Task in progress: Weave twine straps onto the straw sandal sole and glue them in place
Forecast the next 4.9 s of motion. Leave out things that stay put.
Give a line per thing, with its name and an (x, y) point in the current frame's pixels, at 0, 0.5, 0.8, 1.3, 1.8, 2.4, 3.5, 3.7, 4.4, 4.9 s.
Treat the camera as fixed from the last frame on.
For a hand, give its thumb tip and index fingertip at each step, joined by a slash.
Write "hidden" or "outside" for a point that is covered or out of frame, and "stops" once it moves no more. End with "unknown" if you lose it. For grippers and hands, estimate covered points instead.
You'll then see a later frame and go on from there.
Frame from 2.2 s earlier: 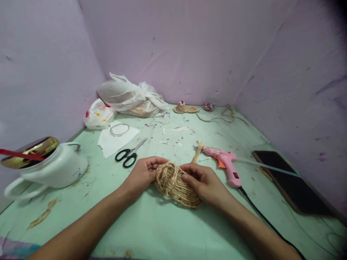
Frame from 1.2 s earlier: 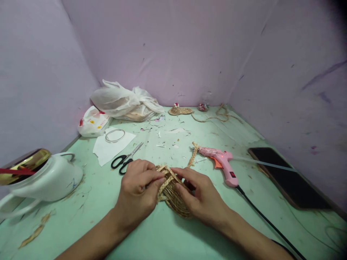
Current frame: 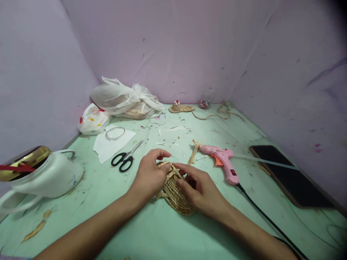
woven straw sandal with twine straps: (176, 189) (174, 186) (175, 178) (176, 174) (175, 171) (172, 189) (175, 196) (180, 194) (178, 199) (173, 187)
left hand: (168, 165)/(170, 158) (151, 157)/(152, 158) (162, 168)/(162, 168) (165, 174)/(161, 167) (168, 179)/(174, 173) (158, 186)/(169, 190) (166, 191)/(176, 188) (166, 189)/(176, 186) (171, 190)/(185, 185) (163, 182)/(172, 172)
right hand: (180, 181)/(171, 166) (179, 177)/(173, 166) (179, 170)/(177, 161) (180, 168)/(183, 160) (182, 167)/(182, 156) (197, 169)/(195, 163) (182, 181)/(180, 183) (196, 165)/(189, 165) (187, 186)/(179, 177) (216, 159)/(217, 161)

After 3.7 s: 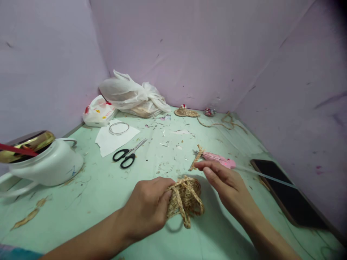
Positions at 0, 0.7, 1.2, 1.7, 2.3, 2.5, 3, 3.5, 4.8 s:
woven straw sandal with twine straps: (183, 199) (180, 203) (176, 190) (172, 183) (169, 179) (171, 181) (171, 183) stops
pink hot glue gun: (224, 162) (224, 162) (227, 165) (227, 166) (292, 125) (244, 147) (221, 182) (219, 184) (224, 182)
left hand: (170, 192)/(179, 189) (174, 193)/(189, 190) (166, 184)/(176, 175) (164, 178)/(169, 168) (160, 173)/(165, 164) (159, 175)/(167, 166) (158, 177)/(167, 168) (161, 177)/(171, 169) (160, 178)/(168, 171)
right hand: (203, 171)/(194, 170) (190, 191)/(183, 181) (222, 167)/(221, 170) (228, 176)/(227, 171) (266, 135)/(269, 131) (241, 159)/(231, 159) (222, 198)/(210, 189) (219, 201)/(201, 184) (224, 199)/(218, 202)

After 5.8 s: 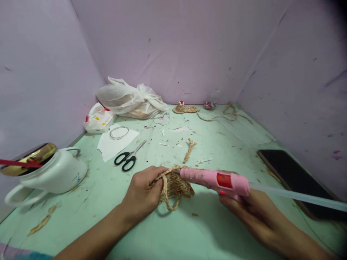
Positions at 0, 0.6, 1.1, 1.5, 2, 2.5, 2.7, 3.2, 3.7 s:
pink hot glue gun: (221, 183) (218, 182) (220, 180) (219, 183) (215, 183) (213, 184) (213, 184) (213, 185) (217, 186)
left hand: (162, 178)/(172, 174) (164, 180)/(174, 175) (163, 179)/(173, 174) (164, 182)/(166, 170) (164, 180)/(168, 174) (164, 181)/(168, 174) (164, 181)/(168, 174) (163, 181)/(162, 175) (163, 181)/(162, 177)
right hand: (222, 197)/(206, 182) (222, 197)/(213, 194) (224, 196)/(232, 209) (223, 199)/(230, 210) (219, 202)/(203, 182) (218, 201)/(201, 178) (219, 203)/(202, 177) (217, 205)/(204, 195) (220, 207)/(201, 182)

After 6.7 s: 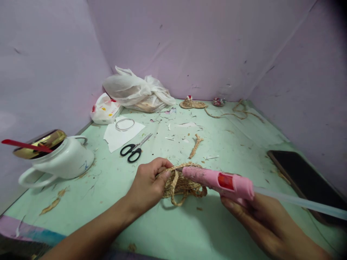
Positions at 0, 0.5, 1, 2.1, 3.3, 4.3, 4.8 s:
woven straw sandal with twine straps: (182, 184) (182, 182) (179, 180) (199, 166) (180, 169) (172, 173) (180, 170)
pink hot glue gun: (223, 183) (247, 176) (237, 149) (227, 151) stops
left hand: (169, 174)/(173, 173) (173, 174)/(172, 169) (165, 171)/(168, 170) (169, 158)/(168, 150) (165, 173)/(164, 173) (162, 175)/(162, 176) (162, 175)/(162, 176)
right hand: (224, 203)/(223, 209) (238, 195)/(233, 195) (237, 148)/(232, 156) (189, 154)/(176, 127) (189, 190)/(183, 187) (169, 180)/(168, 161) (183, 185)/(188, 162)

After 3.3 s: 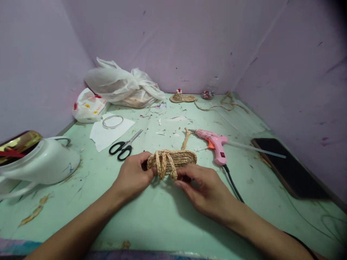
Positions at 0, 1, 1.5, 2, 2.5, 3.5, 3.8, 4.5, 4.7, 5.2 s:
woven straw sandal with twine straps: (171, 163) (163, 167) (171, 164) (172, 168) (179, 158) (180, 159) (182, 160) (175, 167) (176, 163) (172, 162)
left hand: (156, 168)/(156, 169) (154, 171)/(153, 172) (153, 171)/(153, 172) (158, 165)/(159, 162) (159, 162)/(163, 157) (164, 166)/(165, 160) (149, 154)/(149, 149) (158, 168)/(163, 169) (158, 166)/(161, 169) (160, 165)/(153, 167)
right hand: (180, 182)/(174, 180) (160, 174)/(157, 156) (173, 178)/(177, 155) (177, 175)/(173, 167) (179, 165)/(179, 156) (180, 167)/(179, 159) (187, 171)/(188, 163) (187, 171)/(183, 166) (192, 166)/(189, 155) (185, 173)/(186, 169)

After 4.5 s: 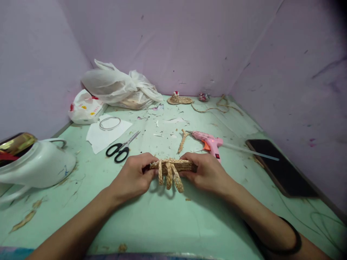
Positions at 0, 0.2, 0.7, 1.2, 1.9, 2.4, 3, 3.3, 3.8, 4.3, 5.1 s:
woven straw sandal with twine straps: (172, 169) (173, 165) (169, 164) (167, 164) (167, 165) (169, 165) (171, 167) (170, 171) (169, 171) (168, 176) (168, 175)
left hand: (155, 170)/(160, 171) (155, 168)/(158, 171) (157, 167)/(151, 169) (157, 166)/(152, 167) (157, 167)/(149, 168) (158, 167)/(154, 166) (156, 170)/(162, 165) (152, 175)/(159, 174) (152, 177)/(160, 176) (153, 179)/(160, 179) (157, 178)/(160, 181)
right hand: (183, 173)/(180, 168) (189, 168)/(186, 157) (182, 175)/(182, 171) (184, 171)/(171, 164) (185, 172)/(172, 165) (192, 176)/(173, 169) (183, 172)/(180, 160) (184, 173)/(181, 170) (184, 174)/(179, 167) (186, 176)/(181, 174) (182, 176)/(175, 175)

